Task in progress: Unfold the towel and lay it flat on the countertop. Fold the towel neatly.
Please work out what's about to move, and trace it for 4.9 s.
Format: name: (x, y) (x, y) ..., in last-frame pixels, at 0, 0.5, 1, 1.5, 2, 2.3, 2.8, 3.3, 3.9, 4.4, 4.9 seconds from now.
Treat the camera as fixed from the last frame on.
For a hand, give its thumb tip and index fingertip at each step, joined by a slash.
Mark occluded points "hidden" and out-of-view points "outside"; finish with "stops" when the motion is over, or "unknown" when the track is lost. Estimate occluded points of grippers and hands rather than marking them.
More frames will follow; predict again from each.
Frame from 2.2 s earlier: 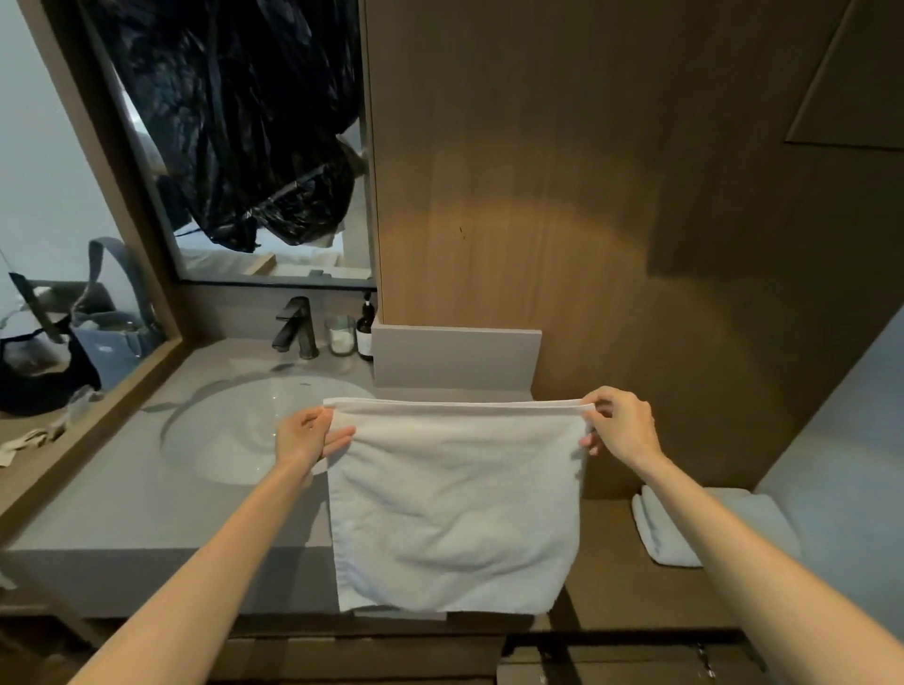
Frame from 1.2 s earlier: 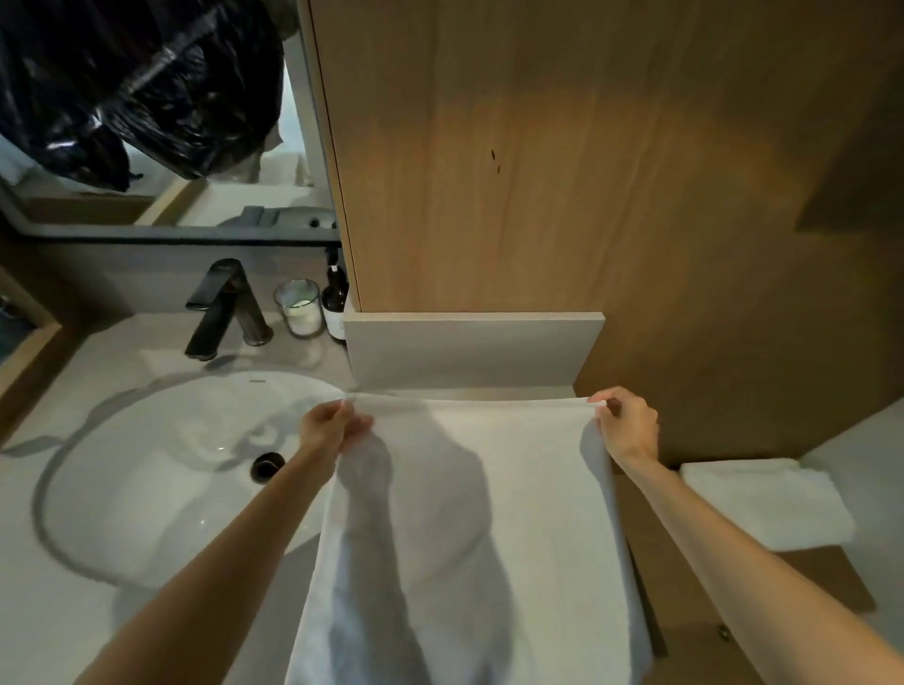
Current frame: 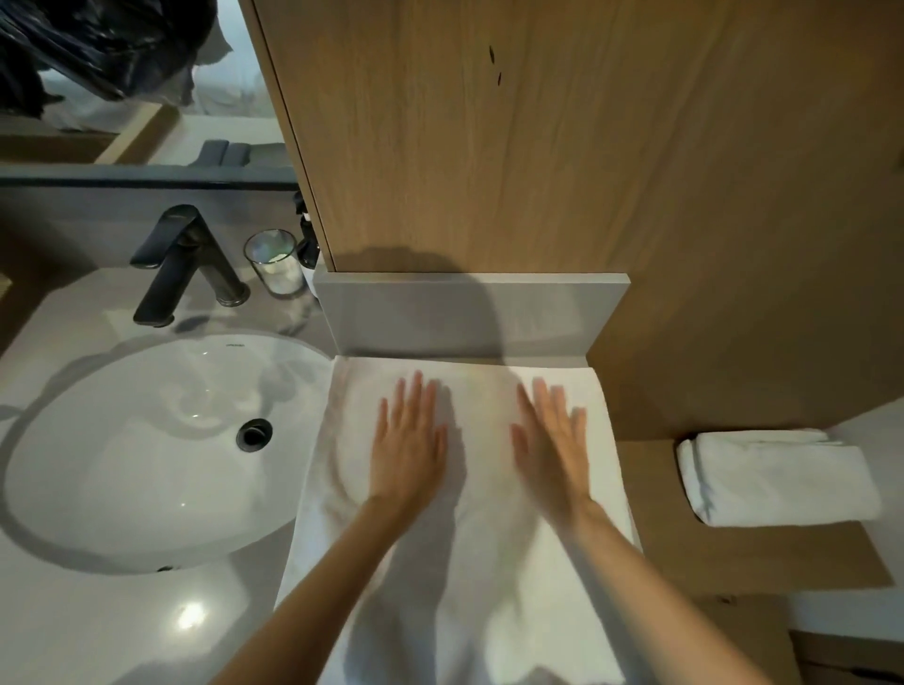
white hand towel: (466, 516) (466, 516) (466, 516) (466, 516) (460, 516) (452, 534) (463, 556) (438, 552) (444, 554) (466, 537) (465, 538)
left hand: (437, 424)/(424, 393) (392, 491)/(388, 443) (447, 586)/(438, 528) (334, 623)/(329, 563) (301, 681)/(261, 654) (286, 682)/outside (372, 667)/(390, 621) (389, 680)/(400, 643) (434, 591)/(443, 553) (470, 521)/(470, 461) (466, 497)/(462, 445)
right hand: (520, 422)/(523, 386) (536, 487)/(541, 442) (455, 580)/(464, 525) (567, 626)/(571, 565) outside/(649, 663) outside/(650, 664) (674, 684)/(678, 628) (674, 619)/(630, 571) (595, 467)/(551, 436) (588, 409)/(570, 379) (610, 427)/(616, 405)

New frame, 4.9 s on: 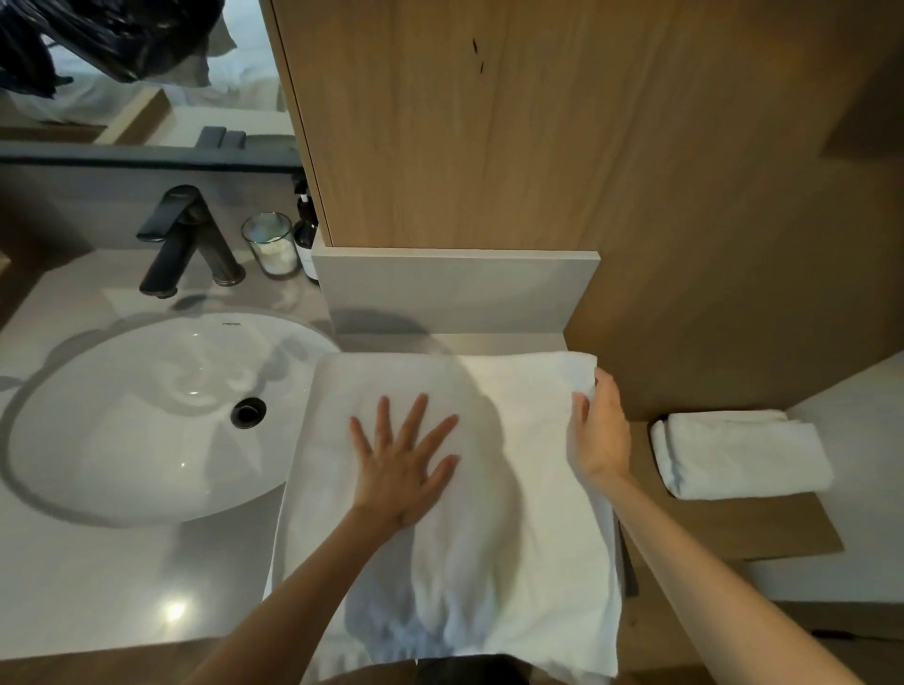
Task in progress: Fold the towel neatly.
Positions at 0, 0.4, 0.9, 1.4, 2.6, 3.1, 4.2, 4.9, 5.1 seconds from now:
white hand towel: (452, 501) (451, 494) (449, 480) (449, 467) (452, 483) (455, 487) stops
left hand: (453, 455)/(449, 409) (438, 431)/(433, 392) (382, 365)/(385, 343) (347, 337)/(350, 328) (303, 504)/(336, 475) (337, 514)/(353, 464) (413, 426)/(415, 391) (407, 440)/(394, 397) (404, 439)/(389, 395)
right hand: (583, 391)/(589, 372) (584, 379)/(577, 347) (540, 353)/(539, 334) (535, 325)/(531, 321) (577, 451)/(575, 453) (589, 452)/(588, 461) (481, 424)/(475, 391) (517, 425)/(523, 386) (517, 422)/(521, 388)

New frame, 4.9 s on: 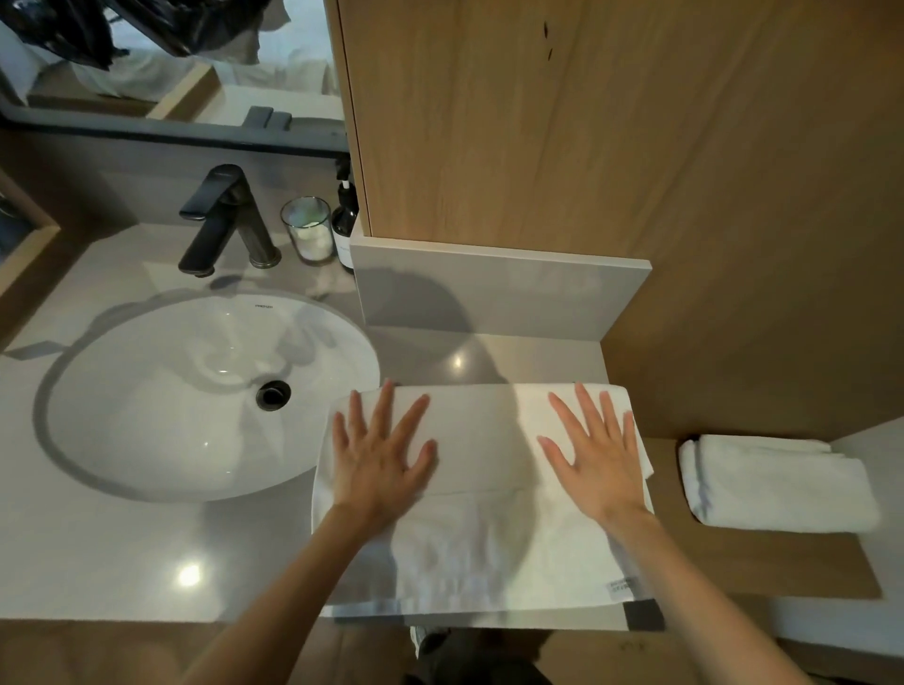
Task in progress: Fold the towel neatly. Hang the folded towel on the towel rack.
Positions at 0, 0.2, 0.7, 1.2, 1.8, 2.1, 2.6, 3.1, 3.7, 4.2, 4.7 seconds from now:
white hand towel: (483, 494) (483, 494) (482, 494) (487, 425) (484, 464) (483, 472) (486, 470) (486, 470) (479, 474) (467, 560) (493, 664)
left hand: (431, 441)/(420, 394) (429, 440)/(416, 392) (391, 415)/(365, 390) (377, 348)/(368, 332) (330, 473)/(370, 428) (359, 524)/(343, 504) (468, 467)/(456, 415) (428, 465)/(410, 414) (407, 491)/(386, 433) (372, 588)/(356, 515) (523, 432)/(488, 284)
right hand: (546, 436)/(555, 395) (546, 433)/(552, 396) (538, 421)/(540, 385) (591, 358)/(588, 346) (589, 512)/(579, 509) (548, 523)/(560, 515) (462, 460)/(472, 420) (531, 467)/(542, 418) (579, 475)/(615, 439) (609, 563)/(624, 522) (707, 475)/(710, 391)

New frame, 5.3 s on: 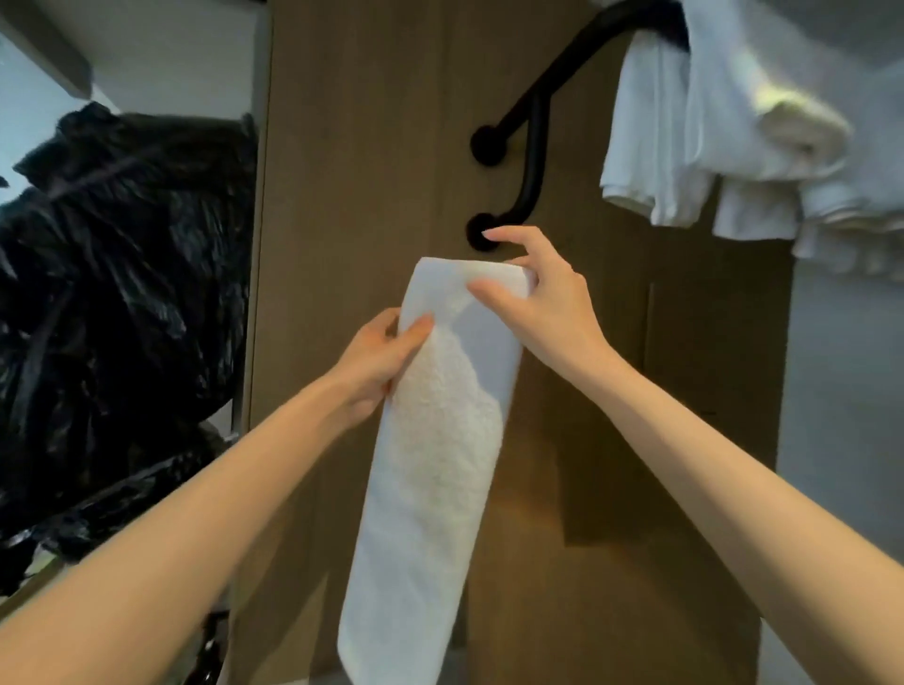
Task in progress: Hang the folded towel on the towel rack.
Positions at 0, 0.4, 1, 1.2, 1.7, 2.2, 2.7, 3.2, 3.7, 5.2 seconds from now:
white hand towel: (431, 466) (466, 305) (457, 276) (443, 245) (448, 190) (493, 178) (482, 173) (493, 182) (535, 142) (531, 142)
left hand: (434, 313)/(429, 318) (456, 162)/(445, 172) (506, 234)/(471, 133) (466, 211)/(469, 108) (474, 106)/(506, 39) (528, 120)/(559, 56) (532, 119)/(563, 63) (534, 117)/(523, 81) (544, 110)/(522, 79) (538, 140)/(516, 107)
right hand: (467, 275)/(485, 229) (493, 215)/(496, 210) (472, 135)/(489, 141) (475, 126)/(484, 126) (555, 171)/(574, 132) (576, 141)/(607, 121) (559, 107)/(593, 88) (553, 145)/(556, 150) (538, 210)/(555, 229) (551, 177)/(561, 154)

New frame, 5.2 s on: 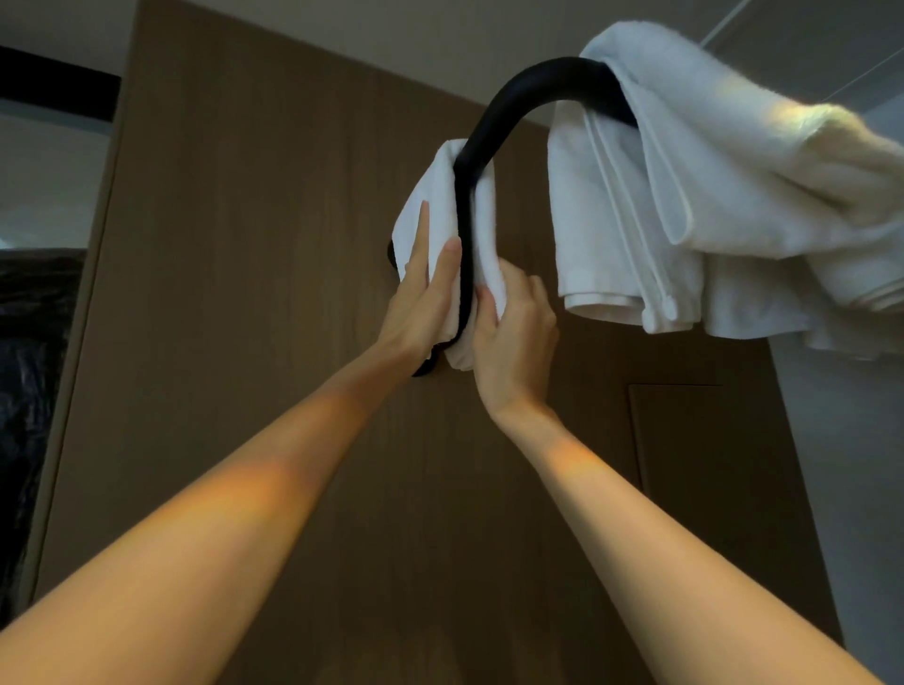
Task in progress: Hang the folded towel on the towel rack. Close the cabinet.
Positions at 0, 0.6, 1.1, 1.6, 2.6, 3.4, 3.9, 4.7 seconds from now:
white hand towel: (449, 240) (436, 230) (428, 229) (428, 229) hidden hidden hidden hidden
left hand: (457, 236)/(426, 201) (420, 280)/(391, 230) (345, 323)/(336, 181) unknown
right hand: (482, 279)/(491, 251) (490, 318)/(500, 247) (534, 396)/(521, 244) unknown

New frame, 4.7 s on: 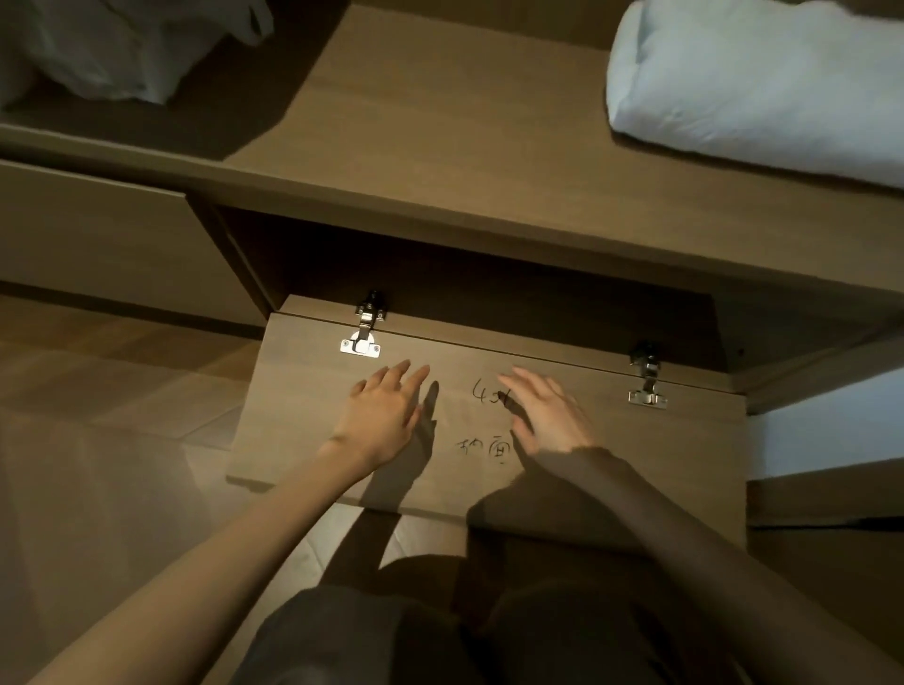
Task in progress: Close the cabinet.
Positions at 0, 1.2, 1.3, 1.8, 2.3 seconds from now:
wooden drop-down cabinet door: (487, 431) (500, 451) (503, 452) (530, 429) (556, 346)
left hand: (423, 401)/(426, 358) (394, 508)/(432, 431) (391, 509)/(437, 433) (410, 391)/(465, 311) (440, 271)/(467, 173)
right hand: (512, 415)/(496, 369) (496, 531)/(471, 449) (497, 536)/(472, 447) (549, 424)/(532, 360) (564, 298)/(594, 193)

